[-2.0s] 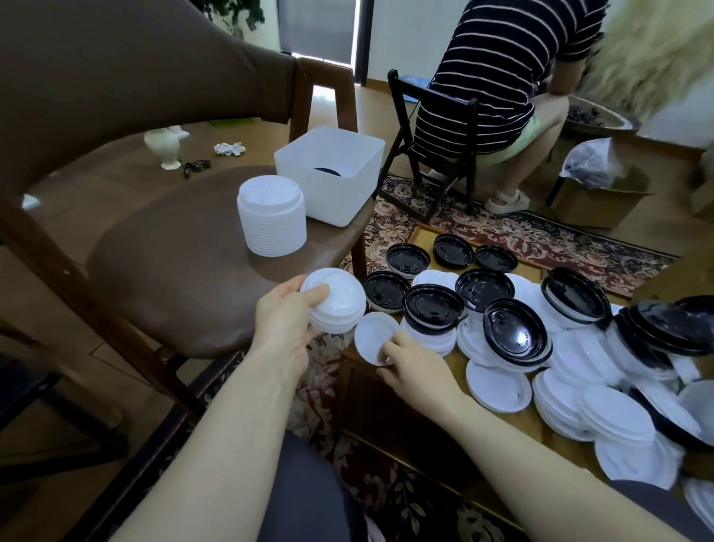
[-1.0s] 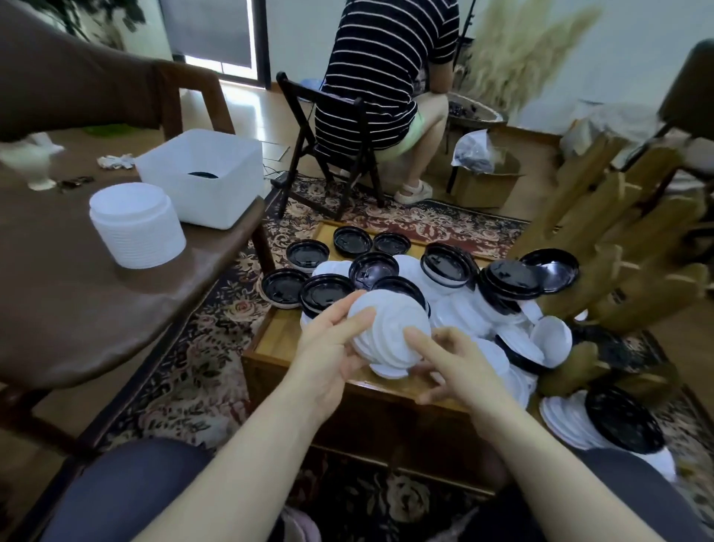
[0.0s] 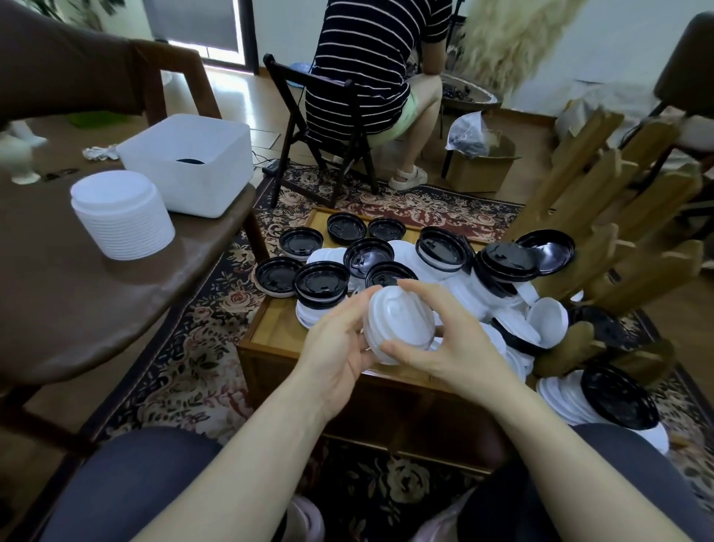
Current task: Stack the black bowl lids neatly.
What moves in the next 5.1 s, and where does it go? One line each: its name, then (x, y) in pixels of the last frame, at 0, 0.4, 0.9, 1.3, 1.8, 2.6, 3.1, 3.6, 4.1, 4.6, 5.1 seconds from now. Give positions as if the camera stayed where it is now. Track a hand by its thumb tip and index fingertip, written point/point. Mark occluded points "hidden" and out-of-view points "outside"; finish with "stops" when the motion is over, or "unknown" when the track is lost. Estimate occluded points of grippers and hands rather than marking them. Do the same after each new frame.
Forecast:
stack of white lids: (395, 324) (396, 337) (401, 354) (415, 377) (424, 372) (440, 372) (449, 416) (433, 403) (432, 397) (424, 374) (448, 373)
white plastic lid: (402, 321) (398, 335) hidden hidden hidden hidden hidden hidden hidden hidden hidden
white plastic lid: (488, 340) (488, 340) (488, 340) (477, 340) (465, 351) (446, 364) (449, 412) hidden hidden hidden hidden
white plastic lid: (512, 367) (512, 367) (512, 367) (512, 367) (512, 367) (512, 367) (512, 367) (489, 370) (481, 349) (455, 355) (459, 365)
left hand: (371, 292)/(391, 291) (390, 331)/(385, 304) (398, 341)/(404, 330) (412, 359)/(417, 352) (415, 345)/(427, 347) (435, 336)/(443, 330) (448, 405)/(454, 395) (430, 383)/(425, 370) (428, 371)/(426, 360) (414, 349)/(414, 330) (434, 351)/(435, 329)
right hand: (380, 344)/(395, 281) (376, 372)/(390, 302) (459, 358)/(474, 303) (470, 350)/(477, 303) (469, 381)/(464, 319) (446, 398)/(427, 324) (433, 459)/(442, 376) (476, 399)/(490, 343) (465, 365)/(488, 322) (467, 382)/(473, 325) (439, 395)/(451, 335)

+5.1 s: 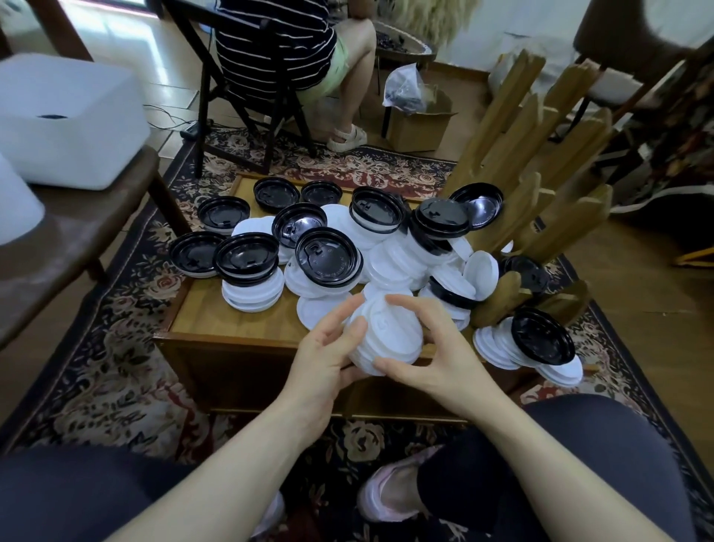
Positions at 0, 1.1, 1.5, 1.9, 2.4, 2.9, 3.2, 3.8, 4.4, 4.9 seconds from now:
stack of white lids: (383, 339) (414, 318) (430, 312) (433, 291) (434, 317) (420, 322) (414, 331) (397, 334) (397, 318) (399, 316)
white plastic lid: (481, 275) (503, 261) (470, 273) (512, 249) (465, 272) (431, 311) (414, 325) hidden hidden hidden
white plastic lid: (452, 280) (452, 280) (452, 280) (452, 280) (452, 280) (452, 280) (452, 280) (447, 280) (460, 270) (414, 307)
left hand: (367, 318)/(369, 295) (413, 304)/(410, 276) (429, 295)/(424, 275) (433, 274)/(423, 253) (421, 289)/(429, 277) (397, 294)/(414, 281) (412, 317)/(410, 289) (397, 313)/(395, 290) (390, 293)/(391, 276) (402, 287)/(392, 271)
right hand: (374, 362)/(385, 299) (493, 267)/(490, 248) (482, 266)/(465, 254) (520, 263)/(526, 233) (490, 278)/(487, 232) (432, 341)/(442, 304) (414, 359)/(414, 307) (428, 287)/(452, 258) (446, 271)/(466, 228) (414, 337)/(412, 260)

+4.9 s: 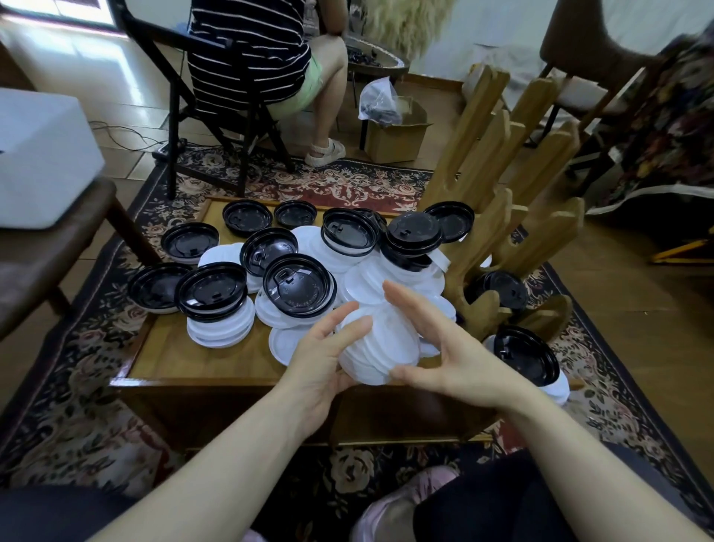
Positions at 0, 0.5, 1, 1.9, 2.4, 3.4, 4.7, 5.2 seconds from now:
stack of white lids: (373, 349) (374, 342) (380, 353) (371, 343) (375, 350) (386, 348) (404, 408) (402, 394)
white plastic lid: (437, 310) (437, 310) (437, 310) (426, 302) (391, 332) (391, 342) hidden hidden
black plastic lid: (525, 355) (525, 355) (525, 355) (525, 355) (525, 355) (525, 355) (523, 353) (536, 296)
left hand: (373, 320)/(365, 299) (379, 322)/(369, 296) (378, 341)/(377, 306) (371, 332)/(361, 301) (364, 311)/(369, 303) (383, 333)/(378, 303) (406, 385)/(405, 367) (402, 369)/(403, 353)
right hand: (389, 372)/(384, 288) (384, 367)/(374, 295) (377, 383)/(365, 307) (415, 301)/(433, 276) (392, 365)/(383, 289) (380, 374)/(378, 300) (534, 391)/(540, 382) (559, 330)/(566, 327)

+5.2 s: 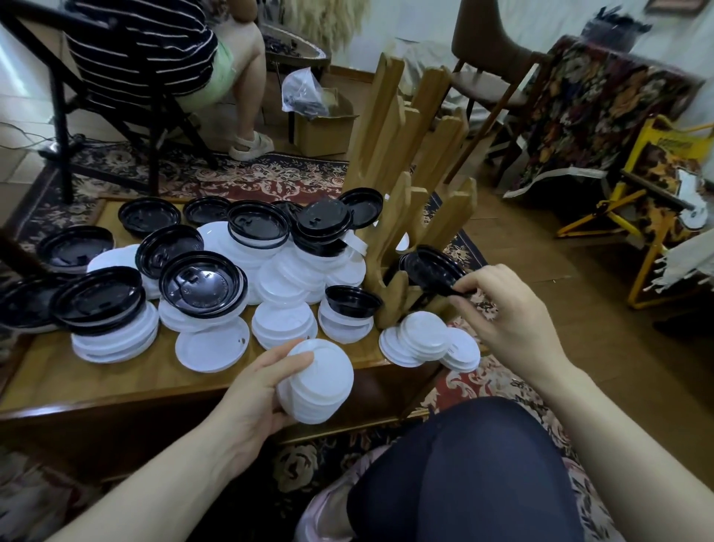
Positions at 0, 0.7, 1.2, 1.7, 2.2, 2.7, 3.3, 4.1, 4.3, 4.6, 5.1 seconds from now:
stack of white lids: (316, 381) (306, 376) (360, 371) (370, 369) (378, 358) (341, 355) (315, 345) (316, 341) (317, 334) stops
black plastic lid: (435, 272) (397, 272) (416, 270) stops
small stack of white lids: (423, 334) (423, 334) (424, 334) (436, 332) (436, 308) (376, 324) (368, 304) (351, 286) (354, 282) (342, 301) (334, 328)
left hand: (313, 357)/(317, 340) (304, 351)/(304, 334) (359, 347)/(356, 332) (369, 347)/(367, 334) (371, 335)/(370, 318) (337, 331)/(339, 306) (305, 322)/(314, 298) (328, 344)/(309, 288) (320, 351)/(313, 282) (293, 387)/(321, 284) (290, 385)/(318, 292)
right hand: (455, 301)/(460, 297) (390, 288)/(388, 273) (417, 353)/(440, 313) (420, 348)/(440, 309) (448, 324)/(429, 284) (371, 360)/(383, 285) (355, 330)/(375, 275) (332, 295)/(365, 271) (353, 295)/(359, 267) (347, 330)/(342, 274) (332, 370)/(322, 294)

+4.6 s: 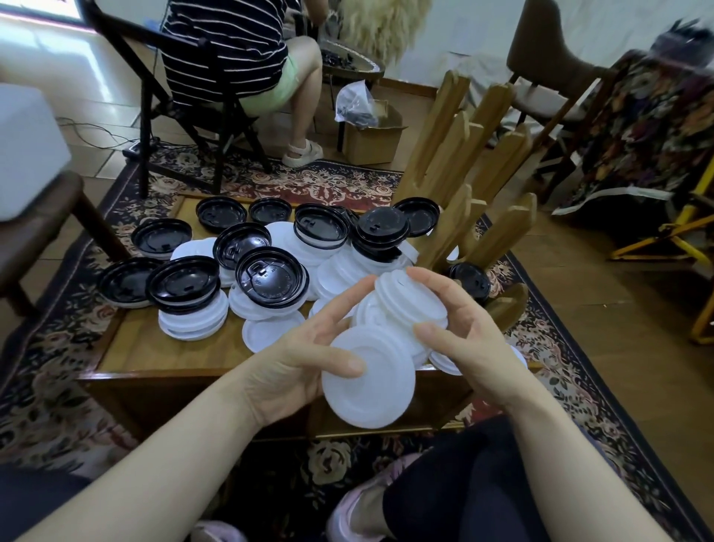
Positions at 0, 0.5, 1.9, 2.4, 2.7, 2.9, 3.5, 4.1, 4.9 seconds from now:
stack of white lids: (388, 333) (387, 333) (363, 316) (366, 333) (369, 344) (366, 348) (359, 354) (366, 347) (366, 338)
small stack of white lids: (409, 302) (400, 326) hidden hidden hidden hidden hidden hidden hidden
left hand: (365, 374)/(390, 285) (362, 372)/(386, 291) (358, 335)/(364, 278) (355, 295)/(364, 280) (389, 334)/(373, 297) (368, 319)/(370, 299) (348, 301)/(367, 324) (351, 300)/(371, 306) (368, 321)/(372, 300)
right hand: (411, 329)/(406, 277) (395, 365)/(387, 294) (398, 326)/(392, 320) (382, 320)/(376, 296) (389, 313)/(385, 309) (383, 319)/(371, 308) (379, 328)/(354, 313) (408, 299)/(382, 304) (392, 317)/(374, 306)

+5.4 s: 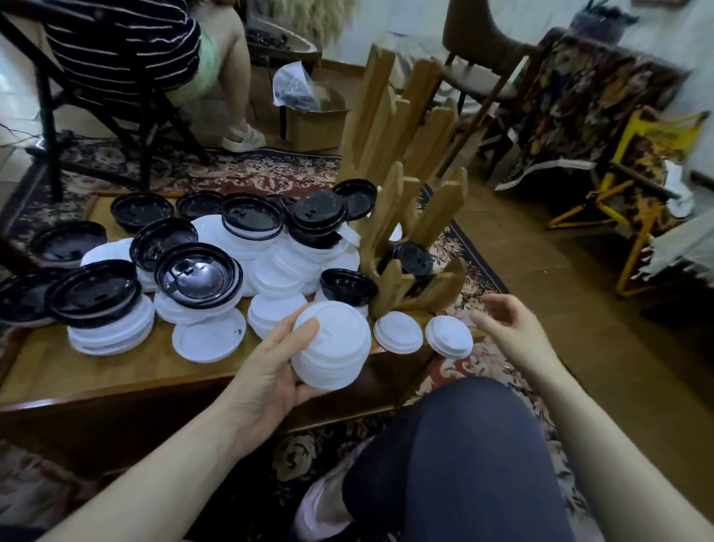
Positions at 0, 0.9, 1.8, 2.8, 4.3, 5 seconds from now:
stack of white lids: (331, 345) (329, 361) (326, 353) (311, 364) (248, 362) (154, 301)
small stack of white lids: (448, 336) (411, 323) (414, 319) (314, 351) hidden hidden
left hand: (318, 327)/(331, 307) (323, 343)/(330, 325) (319, 334)/(326, 314) (300, 345)/(310, 315) (255, 341)/(239, 322) (104, 280)/(117, 262)
right hand: (469, 311)/(475, 297) (391, 328)/(417, 310) (391, 331)/(417, 297) (281, 381)/(332, 315) (259, 349)/(264, 325) (202, 295)/(187, 284)

